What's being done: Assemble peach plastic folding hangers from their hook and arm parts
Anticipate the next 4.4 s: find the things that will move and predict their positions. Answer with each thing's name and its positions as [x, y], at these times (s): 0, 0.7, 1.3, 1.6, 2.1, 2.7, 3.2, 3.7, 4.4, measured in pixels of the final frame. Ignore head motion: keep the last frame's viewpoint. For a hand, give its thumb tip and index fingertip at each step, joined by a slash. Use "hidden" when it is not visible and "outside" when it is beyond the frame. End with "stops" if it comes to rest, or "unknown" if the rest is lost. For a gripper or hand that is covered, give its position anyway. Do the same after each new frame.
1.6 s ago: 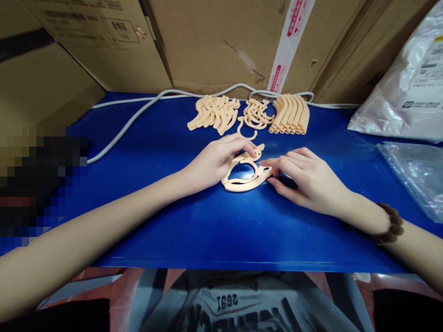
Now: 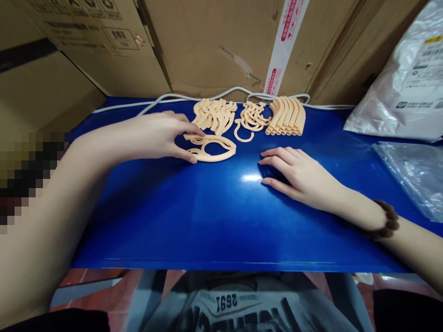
folded peach plastic hanger: [212, 148] [210, 144] [206, 141] stops
peach plastic hanger hook: [242, 135] [242, 135] [242, 135] [245, 136] [248, 149] [253, 161] [253, 161] [257, 162] [257, 164]
curved peach plastic hanger arm: hidden hidden hidden hidden hidden [300, 120] [301, 121] [302, 121] [274, 178]
left hand: [198, 161]/[205, 137] [198, 153]/[199, 134] [249, 178]/[252, 148] [250, 184]/[252, 150] [246, 171]/[252, 161] [241, 169]/[251, 173] [249, 177]/[252, 172] [251, 176]/[251, 174] [245, 163]/[244, 165]
right hand: [265, 182]/[260, 166] [265, 182]/[260, 167] [265, 182]/[260, 166] [264, 183]/[260, 166] [265, 182]/[258, 166] [299, 136]/[297, 115] [300, 133]/[294, 127] [305, 128]/[296, 124] [266, 209]/[254, 207]

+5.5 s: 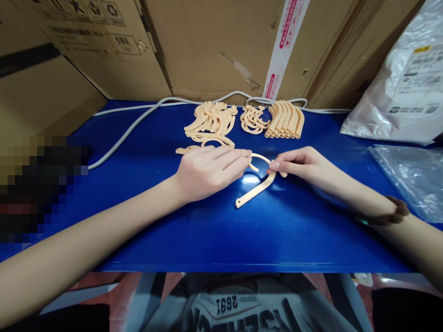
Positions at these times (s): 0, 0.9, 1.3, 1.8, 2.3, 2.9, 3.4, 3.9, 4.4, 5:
peach plastic hanger hook: [262, 160] [279, 144] [271, 144] [275, 138] [277, 141] [277, 140] [277, 142] stops
curved peach plastic hanger arm: [258, 189] [248, 166] [239, 171] [242, 170] [241, 167] [246, 164] [247, 164] [250, 167] stops
left hand: [246, 165]/[249, 161] [254, 176]/[242, 171] [243, 172]/[235, 171] [243, 173]/[239, 173] [245, 172]/[237, 177] [247, 169]/[242, 173] [249, 170]/[246, 170] [250, 171]/[252, 164] stops
right hand: [269, 164]/[270, 176] [273, 159]/[269, 160] [265, 158]/[267, 154] [266, 151]/[272, 145] [266, 154]/[271, 133] [267, 154]/[265, 130] [268, 155]/[263, 135] [267, 158]/[265, 141] [265, 157]/[265, 141] [262, 158]/[260, 139]

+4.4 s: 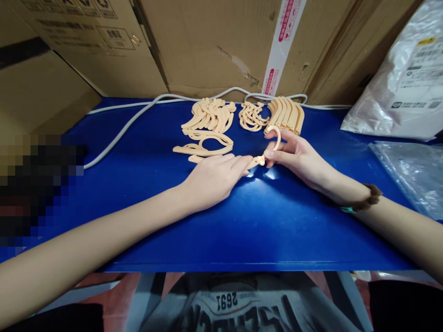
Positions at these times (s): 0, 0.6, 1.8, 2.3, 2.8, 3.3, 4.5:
peach plastic hanger hook: [275, 140] [274, 142] [273, 145] [272, 148] [269, 148] [246, 141] [247, 141]
curved peach plastic hanger arm: [249, 165] [249, 167] [249, 172] [249, 175] [246, 175] [223, 184] [223, 183]
curved peach plastic hanger arm: hidden hidden hidden hidden [302, 119] [302, 119] [328, 92]
left hand: [249, 169]/[250, 163] [247, 170]/[249, 164] [250, 175]/[253, 162] [251, 178]/[254, 169] [255, 174]/[248, 178] [249, 165]/[249, 167] [250, 164]/[253, 166]
right hand: [264, 155]/[265, 138] [261, 155]/[260, 136] [265, 155]/[259, 139] [265, 158]/[258, 141] [259, 164]/[253, 143] [304, 117]/[310, 112] [318, 111]/[327, 93]

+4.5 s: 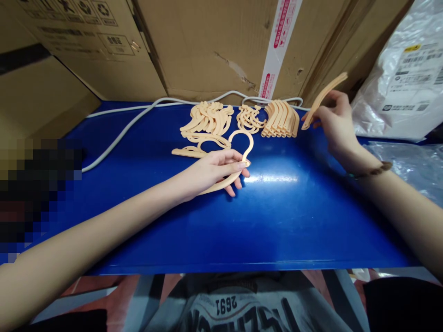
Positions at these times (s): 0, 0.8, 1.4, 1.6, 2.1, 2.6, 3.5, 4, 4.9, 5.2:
peach plastic hanger hook: [244, 143] [239, 137] [238, 138] [240, 140] [242, 144] [239, 141] [240, 141] [240, 143] [255, 151] [252, 150]
curved peach plastic hanger arm: [221, 184] [219, 181] [219, 178] [218, 179] [218, 180] [217, 181] [223, 178] [227, 176] [186, 164] [186, 163]
curved peach plastic hanger arm: [320, 96] [261, 154] [257, 167] [256, 166] [254, 167] [250, 168] [248, 168] [248, 168] [262, 175] [265, 173]
left hand: [248, 165]/[250, 167] [246, 158]/[247, 158] [241, 152]/[246, 155] [242, 155]/[248, 158] [243, 160]/[249, 162] [241, 159]/[244, 161] [244, 157]/[246, 166] [244, 158]/[245, 171] [244, 176]/[237, 172] [245, 174]/[234, 172]
right hand: [313, 114]/[321, 96] [259, 161]/[256, 155] [256, 172]/[250, 166] [255, 170]/[250, 163] [255, 171]/[248, 164] [253, 175]/[244, 164] [251, 175]/[250, 175] [251, 175]/[249, 178] [250, 179]/[250, 170] [248, 179]/[254, 171]

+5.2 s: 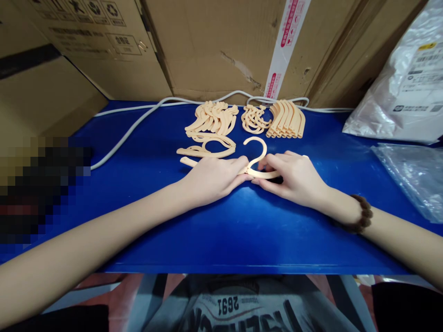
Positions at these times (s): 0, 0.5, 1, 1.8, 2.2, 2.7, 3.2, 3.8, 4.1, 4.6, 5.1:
peach plastic hanger hook: [258, 150] [254, 150] [256, 151] [254, 151] [260, 156] [263, 158] [264, 162] [260, 165] hidden hidden hidden
curved peach plastic hanger arm: [191, 163] [190, 166] [239, 174] [249, 182] [258, 188] [260, 185] [260, 179] [252, 178] stops
curved peach plastic hanger arm: [271, 174] [279, 158] [265, 148] [260, 144] [263, 147] [261, 147] [260, 153] [255, 152] stops
left hand: [249, 175]/[238, 173] [250, 173]/[237, 172] [251, 178]/[239, 176] [255, 188]/[244, 184] [256, 193]/[250, 188] [257, 188]/[251, 183] [251, 177]/[251, 175] [246, 162]/[241, 161] [217, 133]/[209, 135] [222, 134]/[213, 135] [221, 133]/[212, 131]
right hand: [253, 180]/[259, 172] [262, 180]/[259, 181] [257, 174]/[252, 163] [261, 163]/[264, 167] [273, 164]/[263, 160] [277, 162]/[267, 157] [275, 158]/[267, 156] [261, 171]/[258, 170] [260, 172]/[258, 173] stops

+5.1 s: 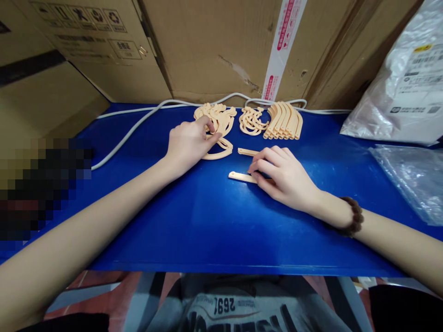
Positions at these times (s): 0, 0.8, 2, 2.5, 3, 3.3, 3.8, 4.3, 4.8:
notched peach plastic hanger arm extension: hidden hidden [208, 105] [220, 100] [263, 164] [262, 168] [262, 169] [264, 168] [266, 168]
notched peach plastic hanger arm extension: hidden hidden hidden hidden [233, 139] [233, 140] [232, 138] [217, 124] [230, 160]
left hand: [218, 134]/[210, 133] [213, 132]/[202, 133] [206, 124]/[198, 127] [219, 128]/[210, 133] [244, 177]/[236, 181] [232, 148]/[220, 145] [229, 144]/[221, 147] [204, 120]/[200, 129] [216, 156]/[208, 163]
right hand: [254, 173]/[252, 175] [254, 174]/[252, 177] [253, 175]/[252, 177] [256, 171]/[246, 158] [256, 176]/[247, 162] [255, 177]/[247, 170] [255, 177]/[247, 172] [255, 177]/[247, 171] [258, 172]/[250, 170]

